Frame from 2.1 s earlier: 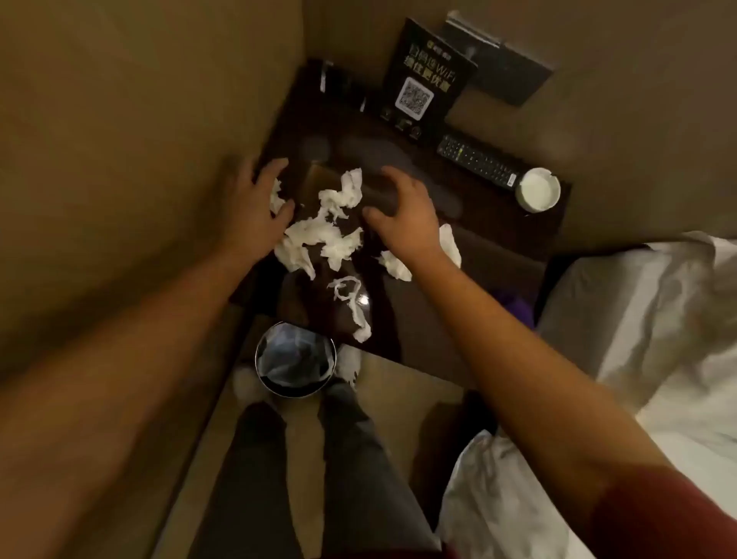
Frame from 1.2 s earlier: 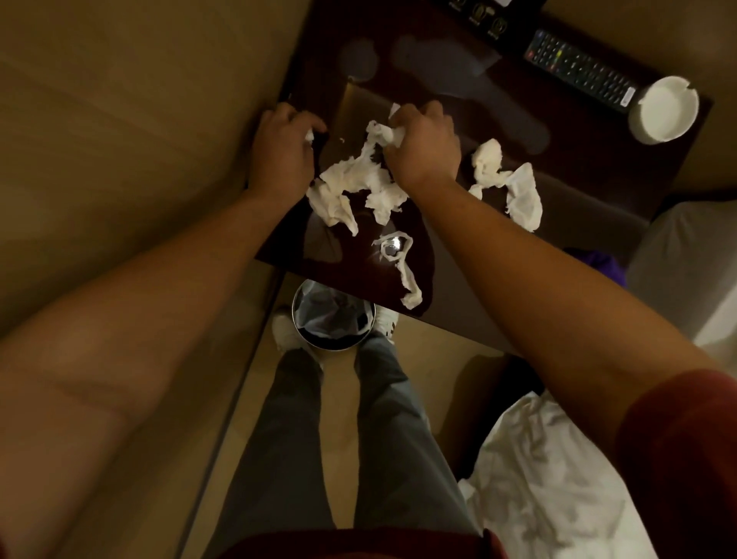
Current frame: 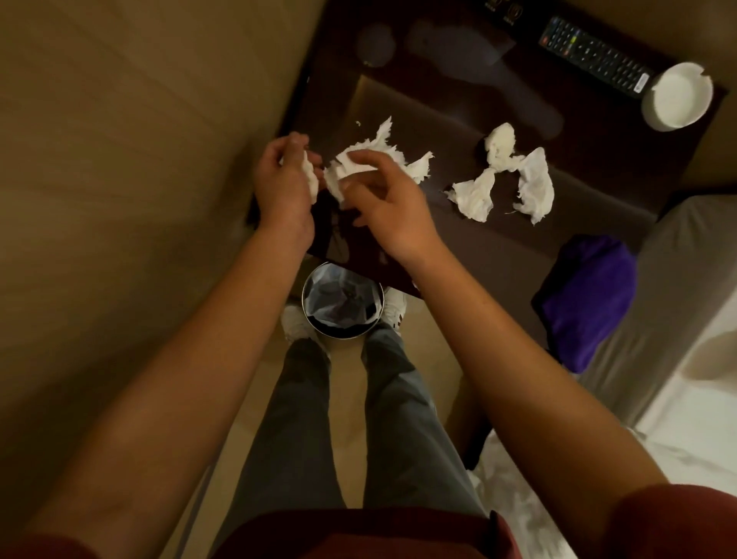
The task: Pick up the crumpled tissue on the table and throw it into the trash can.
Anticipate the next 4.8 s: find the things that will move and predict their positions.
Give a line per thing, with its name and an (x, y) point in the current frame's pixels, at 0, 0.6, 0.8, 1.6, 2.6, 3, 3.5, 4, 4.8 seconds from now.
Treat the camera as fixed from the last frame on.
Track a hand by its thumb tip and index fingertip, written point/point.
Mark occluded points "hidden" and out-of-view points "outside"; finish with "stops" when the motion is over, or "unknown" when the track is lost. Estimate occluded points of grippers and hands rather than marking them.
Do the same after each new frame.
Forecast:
crumpled white tissue: (309, 177) (303, 218) (302, 219) (343, 215) (351, 214) (406, 204) (444, 208) (461, 198) (458, 194)
crumpled white tissue: (359, 159) (344, 180) (354, 180) (362, 222) hidden hidden hidden hidden hidden
crumpled white tissue: (417, 168) (417, 168) (417, 168) (417, 168) (390, 178) (402, 198) hidden hidden hidden
crumpled white tissue: (472, 196) (472, 196) (472, 196) (472, 196) (472, 196) (472, 196) (472, 196) (467, 182) hidden
crumpled white tissue: (523, 171) (523, 171) (523, 171) (523, 171) (523, 171) (523, 171) (523, 171) (523, 171) (507, 152)
left hand: (296, 145)/(309, 146) (299, 177)/(304, 178) (296, 181)/(301, 179) (339, 165)/(356, 182) (344, 178)/(341, 179) (399, 163)/(398, 162) (414, 182)/(419, 179) (426, 178)/(432, 172) (425, 182)/(430, 162)
right hand: (346, 186)/(350, 160) (352, 195)/(356, 157) (376, 179)/(369, 165) (346, 216)/(353, 200) (392, 185)/(399, 175) (403, 193)/(399, 186) (473, 207)/(487, 170) (468, 196)/(477, 184) (504, 166)/(538, 131)

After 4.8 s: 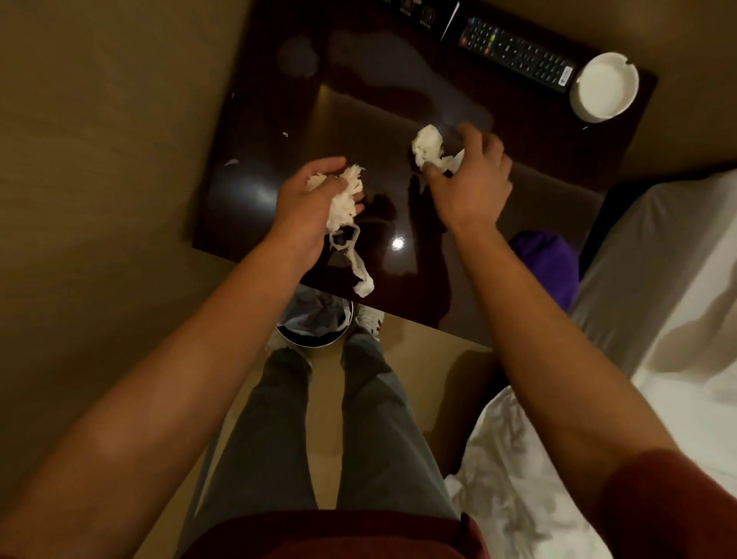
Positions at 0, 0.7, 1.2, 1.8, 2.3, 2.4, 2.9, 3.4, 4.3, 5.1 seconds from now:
crumpled white tissue: (342, 199) (343, 201) (348, 196) (331, 212) (308, 251) (297, 260) (261, 262) (246, 283) (272, 351) (297, 337)
crumpled white tissue: (438, 152) (429, 173) (383, 235) (381, 224) hidden hidden hidden hidden hidden hidden
left hand: (345, 188)/(347, 168) (345, 192)/(352, 171) (360, 151)/(362, 163) (327, 187)/(337, 180) (310, 215)/(325, 205) (307, 231)/(314, 216) (268, 244)/(267, 232) (253, 261)/(257, 252) (284, 325)/(280, 321) (301, 313)/(306, 317)
right hand: (427, 167)/(460, 130) (431, 166)/(437, 145) (365, 199)/(362, 171) (372, 185)/(384, 159) (311, 216)/(328, 210) (306, 224)/(323, 211) (335, 270)/(348, 218) (351, 263)/(349, 256) (293, 344)/(293, 328) (303, 320)/(303, 315)

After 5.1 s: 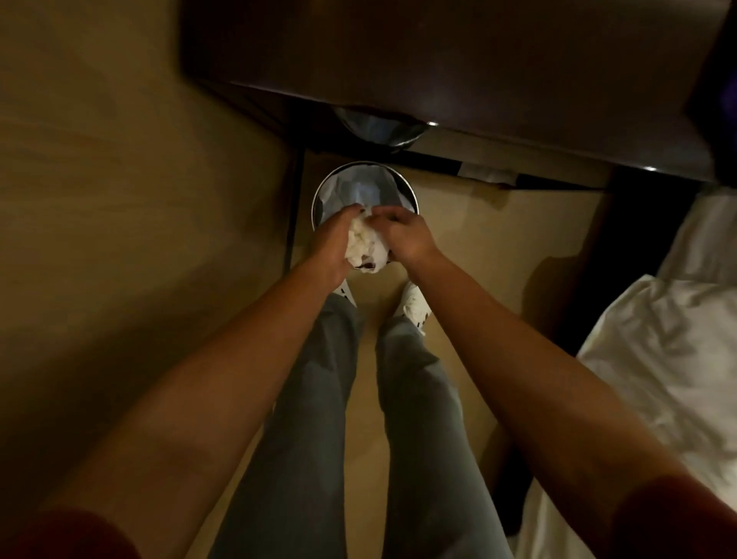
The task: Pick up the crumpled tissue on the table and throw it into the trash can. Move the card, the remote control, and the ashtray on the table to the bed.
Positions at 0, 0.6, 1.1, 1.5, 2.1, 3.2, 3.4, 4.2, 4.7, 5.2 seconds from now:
crumpled white tissue: (365, 243) (359, 230) (361, 201) (361, 201) hidden hidden hidden hidden hidden hidden
left hand: (364, 209)/(369, 218) (355, 212)/(358, 217) (349, 211)/(354, 218) (347, 215)/(352, 215) (371, 189)/(380, 184) outside outside outside outside outside
right hand: (368, 219)/(367, 213) (367, 214)/(370, 218) (380, 214)/(380, 217) (393, 217)/(385, 220) (471, 200)/(465, 202) outside outside outside outside outside

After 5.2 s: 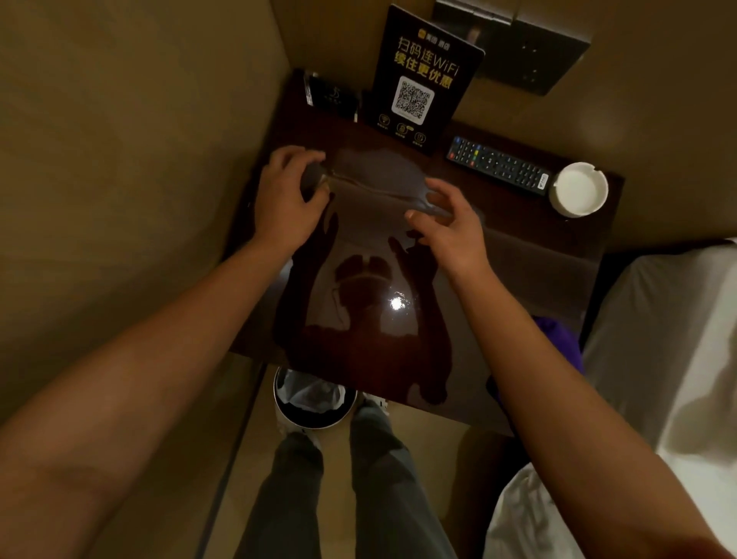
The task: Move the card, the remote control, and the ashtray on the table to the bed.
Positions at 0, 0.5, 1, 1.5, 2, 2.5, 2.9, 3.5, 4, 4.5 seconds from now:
black WiFi QR code sign card: (419, 83) (419, 83) (419, 83) (409, 88) (418, 66) (483, 146) (605, 272) outside outside outside
small black card in clear acrylic stand: (332, 96) (332, 96) (332, 96) (342, 102) (330, 88) (379, 151) (461, 235) (646, 461) outside outside
left hand: (326, 188)/(322, 161) (341, 141)/(340, 109) (337, 109)/(355, 71) (331, 99)/(348, 85) (320, 94)/(336, 68) (371, 165)/(395, 141) (454, 258)/(490, 242) (650, 491)/(691, 494) outside outside
right hand: (410, 214)/(425, 184) (425, 169)/(445, 139) (436, 120)/(473, 96) (446, 119)/(439, 113) (465, 110)/(453, 99) (534, 213)/(525, 192) (645, 366)/(638, 351) outside outside outside

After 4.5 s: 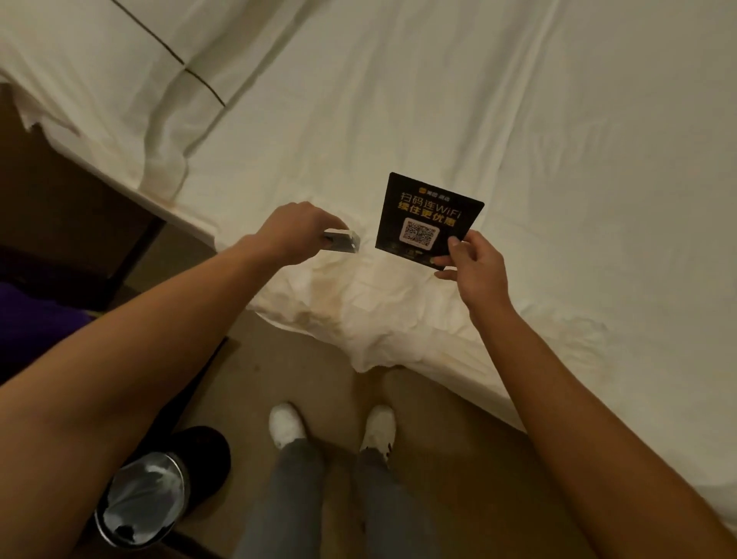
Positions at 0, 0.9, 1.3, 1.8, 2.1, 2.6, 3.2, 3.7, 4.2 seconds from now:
black WiFi QR code sign card: (425, 222) (386, 240) stops
left hand: (326, 235)/(345, 226) (327, 239)/(339, 232) (331, 248)/(340, 229) (333, 241)/(326, 197) (268, 246)/(251, 210) (20, 307)/outside outside outside outside
right hand: (456, 240)/(447, 235) (413, 258)/(411, 248) (406, 254)/(419, 238) (410, 222)/(448, 188) (328, 235)/(354, 188) (74, 294)/(79, 236) outside outside outside

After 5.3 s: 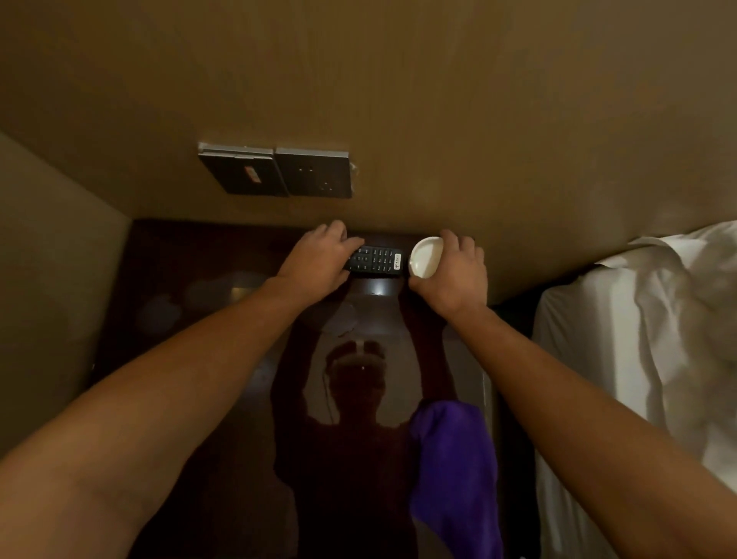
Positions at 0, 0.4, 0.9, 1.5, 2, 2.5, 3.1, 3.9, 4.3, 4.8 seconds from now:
black remote control: (366, 260) (401, 257) (548, 346) outside hidden hidden outside outside outside outside
white round ashtray: (430, 258) (496, 259) (728, 410) outside hidden hidden hidden outside outside hidden
left hand: (344, 272)/(358, 236) (376, 275)/(390, 229) (501, 374)/(542, 295) outside unknown
right hand: (410, 280)/(443, 237) (468, 286)/(518, 242) (664, 439)/outside outside unknown

